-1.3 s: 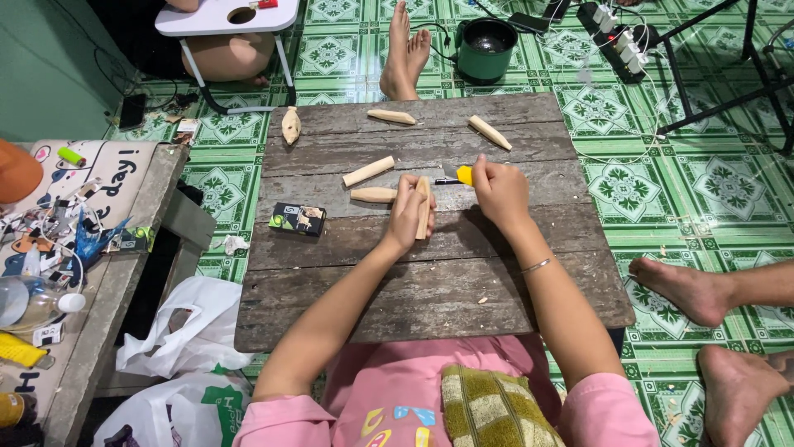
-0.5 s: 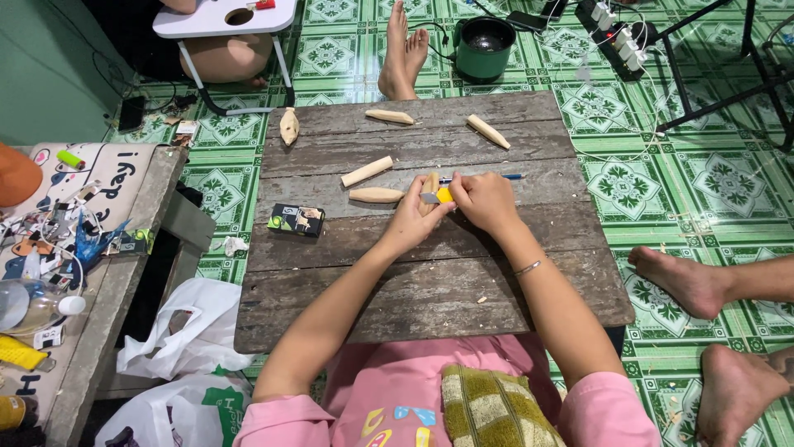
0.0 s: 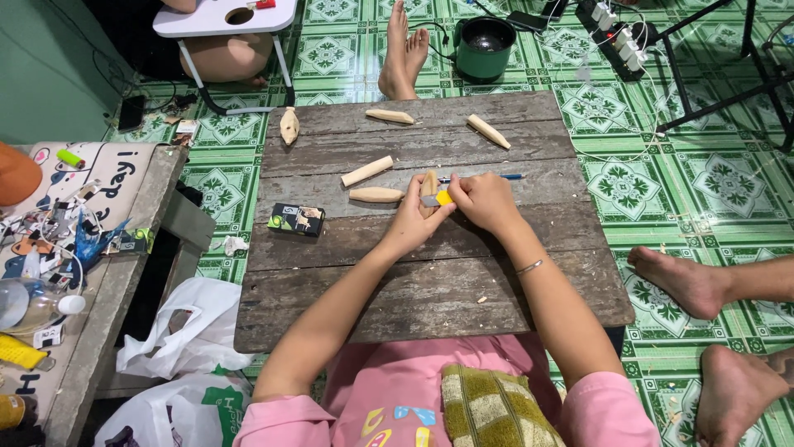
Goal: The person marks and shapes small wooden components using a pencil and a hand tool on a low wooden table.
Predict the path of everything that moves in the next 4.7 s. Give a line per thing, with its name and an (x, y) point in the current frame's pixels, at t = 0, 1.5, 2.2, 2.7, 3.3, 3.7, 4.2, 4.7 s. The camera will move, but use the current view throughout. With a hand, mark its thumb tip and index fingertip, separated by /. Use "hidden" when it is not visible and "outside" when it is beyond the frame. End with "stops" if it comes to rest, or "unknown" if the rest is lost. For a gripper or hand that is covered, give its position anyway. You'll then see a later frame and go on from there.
yellow utility knife: (447, 196) (448, 187) (450, 194) (449, 186) (473, 182) (483, 177) (494, 166) (472, 167)
left hand: (453, 204)/(436, 183) (454, 197)/(438, 187) (459, 203)/(442, 186) (455, 198)/(440, 185) (429, 181)/(426, 182) (432, 183)/(429, 185) (435, 187)/(431, 181) (420, 179)/(428, 164)
right hand: (450, 179)/(466, 204) (456, 173)/(465, 201) (455, 177)/(468, 200) (458, 173)/(467, 201) (451, 180)/(472, 208) (459, 192)/(471, 182) (463, 171)/(472, 156) (482, 150)/(457, 180)

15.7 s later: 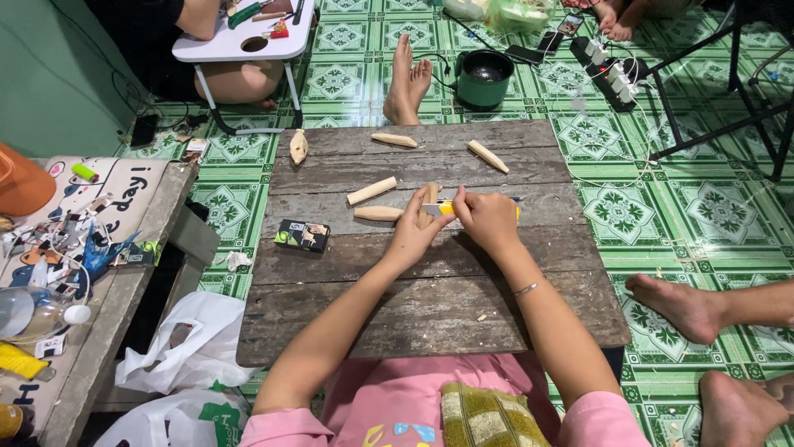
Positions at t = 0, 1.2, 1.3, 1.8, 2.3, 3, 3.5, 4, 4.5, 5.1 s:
left hand: (455, 219)/(434, 187) (451, 220)/(431, 187) (453, 218)/(433, 186) (458, 218)/(433, 185) (456, 217)/(432, 186) (455, 214)/(434, 187) (456, 216)/(430, 184) (456, 213)/(432, 185) (459, 217)/(437, 189) (461, 215)/(442, 215)

